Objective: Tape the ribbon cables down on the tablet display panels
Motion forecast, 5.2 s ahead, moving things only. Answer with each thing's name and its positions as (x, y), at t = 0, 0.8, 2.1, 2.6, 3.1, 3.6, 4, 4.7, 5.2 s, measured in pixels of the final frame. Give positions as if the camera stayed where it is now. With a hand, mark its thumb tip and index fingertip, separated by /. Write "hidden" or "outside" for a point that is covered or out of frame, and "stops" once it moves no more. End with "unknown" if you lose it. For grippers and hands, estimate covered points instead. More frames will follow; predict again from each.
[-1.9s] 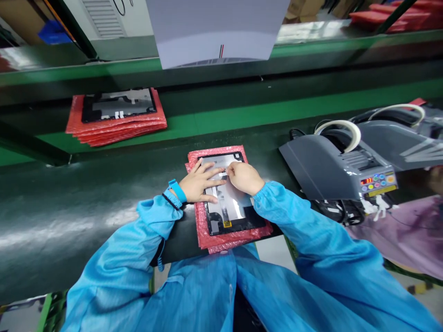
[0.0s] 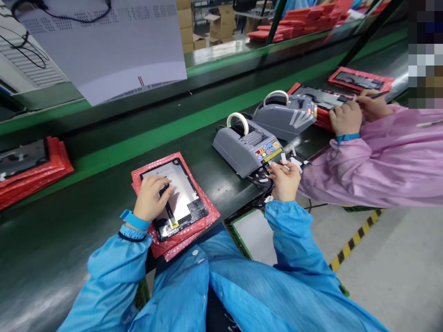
tablet display panel on red bubble wrap: (174, 198) (174, 198) (174, 198) (174, 198) (174, 198) (174, 198) (174, 198) (176, 196) (108, 218)
white tape strip: hidden hidden hidden hidden hidden hidden hidden (165, 182) (93, 208)
white tape strip: (267, 167) (189, 188) (191, 188) (190, 196) (190, 196) (190, 196) (190, 196) (190, 196) (117, 218)
white tape strip: (283, 158) (199, 168) (196, 171) (189, 179) (188, 182) (190, 184) (190, 184) (191, 181) (117, 204)
left hand: (173, 186)/(173, 184) (193, 186)/(188, 192) (188, 187)/(186, 193) (184, 178)/(183, 181) (184, 181)/(183, 186) (186, 183)/(184, 189) (188, 184)/(182, 188) (145, 208)/(145, 214) (73, 238)/(67, 246)
right hand: (271, 162)/(282, 164) (197, 186)/(205, 171) (194, 186)/(199, 174) (189, 178)/(195, 182) (191, 180)/(193, 182) (193, 182)/(195, 184) (187, 185)/(197, 182) (191, 178)/(193, 180) (121, 204)/(116, 205)

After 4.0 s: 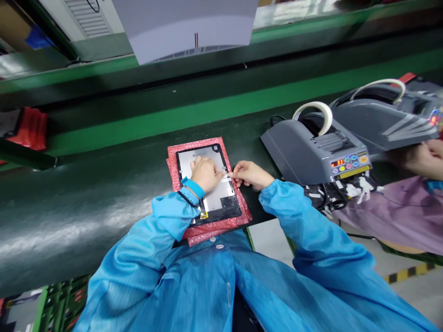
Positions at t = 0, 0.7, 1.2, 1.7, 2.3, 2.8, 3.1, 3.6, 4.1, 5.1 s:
tablet display panel on red bubble wrap: (208, 184) (209, 183) (140, 185) (126, 192) stops
white tape strip: hidden (201, 166) (128, 173) (123, 175) stops
white tape strip: (230, 191) (230, 191) (151, 190) hidden hidden hidden hidden hidden hidden hidden
white tape strip: (228, 175) (230, 172) (151, 176) hidden hidden hidden hidden hidden hidden hidden
white tape strip: hidden hidden hidden hidden (343, 184) (201, 168) (198, 167) (198, 168) (201, 166) hidden
left hand: (223, 174)/(216, 176) (176, 186)/(175, 192) (110, 195)/(105, 201) (155, 204)/(152, 200) (186, 177)/(186, 175) (197, 188)/(201, 172) (198, 190)/(201, 172) (198, 191)/(201, 173) (197, 186)/(199, 169) (219, 174)/(217, 168)
right hand: (223, 175)/(235, 175) (231, 169)/(233, 172) (154, 175)/(149, 176) (279, 195)/(278, 195) (345, 181)/(343, 190) (206, 165)/(206, 169) (204, 164)/(203, 167) (197, 166)/(203, 167) (247, 168)/(253, 178) (352, 179)/(359, 183)

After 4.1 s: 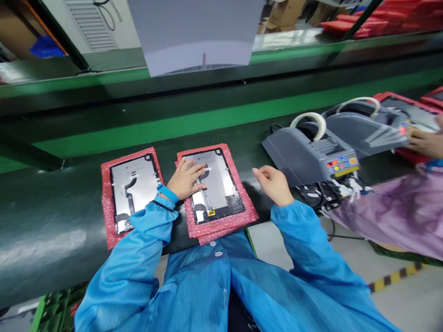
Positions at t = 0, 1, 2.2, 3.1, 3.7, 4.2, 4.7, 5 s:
white tape strip: hidden (344, 179) (240, 176) (232, 178) (235, 184) stops
white tape strip: hidden (352, 175) (246, 165) (235, 164) (232, 172) (229, 175) stops
left hand: (204, 187)/(205, 171) (226, 175)/(223, 170) (234, 179)/(229, 183) (227, 179)/(222, 184) (227, 170)/(223, 172) (223, 173)/(221, 177) (221, 174)/(219, 179) (222, 176)/(218, 178)
right hand: (252, 169)/(257, 179) (343, 176)/(349, 182) (240, 179)/(249, 169) (233, 179)/(237, 167) (234, 171)/(235, 174) (231, 174)/(233, 176) stops

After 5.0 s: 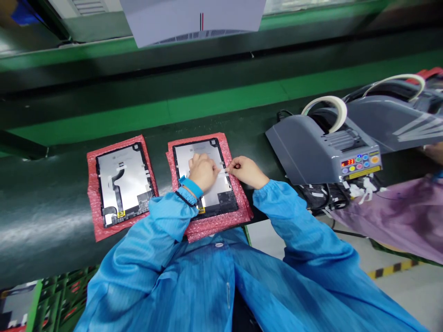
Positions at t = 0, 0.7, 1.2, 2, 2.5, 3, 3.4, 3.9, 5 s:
tablet display panel on red bubble wrap: (204, 178) (205, 178) (169, 178) (118, 182) stops
white tape strip: hidden (200, 162) (157, 160) (115, 165) stops
white tape strip: (227, 185) (227, 185) (182, 183) (139, 176) stops
white tape strip: (224, 171) (222, 170) (187, 168) (138, 170) stops
white tape strip: hidden hidden hidden (319, 192) (336, 184) (206, 165) (204, 165) (207, 166) hidden
left hand: (218, 169)/(214, 171) (173, 178)/(173, 181) (127, 186)/(132, 188) (98, 177)/(98, 174) (193, 168)/(196, 169) (201, 189)/(207, 172) (202, 190)/(207, 172) (202, 192)/(207, 170) (224, 180)/(222, 169)
right hand: (227, 170)/(231, 171) (228, 165)/(232, 167) (179, 161)/(178, 154) (319, 186)/(315, 191) (333, 183)/(327, 188) (211, 163)/(211, 168) (208, 163)/(209, 166) (232, 162)/(237, 171) (361, 182)/(359, 185)

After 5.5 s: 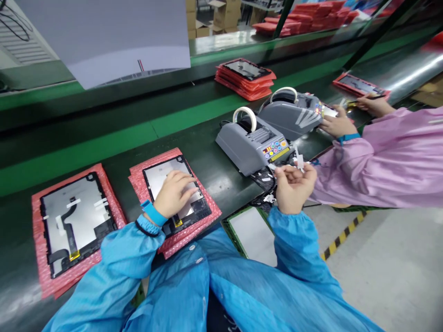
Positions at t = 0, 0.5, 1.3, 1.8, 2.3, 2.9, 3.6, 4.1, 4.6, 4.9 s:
tablet display panel on red bubble wrap: (176, 196) (176, 196) (176, 196) (176, 196) (176, 196) (176, 196) (176, 196) (178, 195) (153, 204) (74, 223)
white tape strip: (168, 181) (168, 181) (168, 181) (168, 181) (168, 181) (168, 181) (168, 181) (168, 181) (141, 188) (54, 209)
white tape strip: (272, 167) (190, 184) (190, 183) (191, 185) (189, 192) (189, 192) (189, 192) (189, 192) (167, 200) (102, 209)
white tape strip: (300, 162) (213, 161) (202, 167) (201, 167) (195, 177) (194, 181) (193, 183) (193, 182) (171, 186) (101, 200)
left hand: (198, 187)/(198, 182) (194, 183)/(191, 190) (191, 185)/(189, 190) (192, 187)/(188, 190) (190, 176)/(188, 180) (187, 180)/(187, 185) (190, 183)/(184, 182) (143, 207)/(144, 209) (119, 212)/(122, 212) (29, 245)/(35, 243)
right hand: (271, 168)/(291, 165) (202, 183)/(213, 166) (197, 183)/(202, 171) (197, 185)/(202, 170) (193, 182)/(195, 181) (195, 179)/(197, 181) (189, 186)/(204, 184) (197, 181)/(197, 183) (158, 185)/(162, 177) (101, 196)/(97, 196)

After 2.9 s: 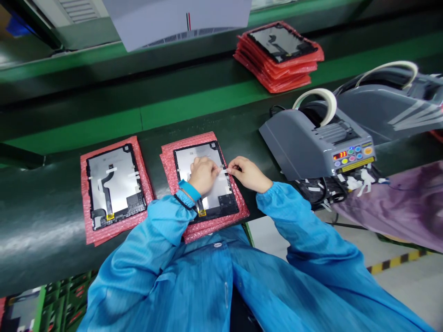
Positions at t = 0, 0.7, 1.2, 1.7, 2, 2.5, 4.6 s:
tablet display panel on red bubble wrap: (206, 182) (206, 182) (206, 183) (183, 189) (112, 188) (108, 186) (108, 186)
tablet display panel on red bubble wrap: hidden hidden hidden hidden (193, 188) (193, 188) (195, 67)
stack of display panels in red bubble wrap: (278, 56) (278, 56) (278, 56) (278, 56) (278, 56) (278, 56) (199, 95)
white tape strip: hidden hidden (200, 165) (175, 168) (98, 172) (99, 176) (99, 176)
white tape strip: (228, 188) (228, 188) (228, 188) (200, 190) (135, 182) stops
white tape strip: (224, 172) (223, 173) (223, 172) (203, 174) (135, 172) (129, 177) (129, 177)
left hand: (218, 169)/(216, 174) (220, 172)/(214, 170) (170, 187)/(170, 189) (149, 188)/(152, 188) (78, 199)/(82, 198) (131, 194)/(135, 196) (182, 78)/(183, 77)
right hand: (227, 170)/(228, 173) (220, 176)/(236, 178) (227, 172)/(228, 174) (192, 172)/(195, 162) (134, 168)/(130, 167) (226, 164)/(227, 167) (213, 74)/(206, 77)

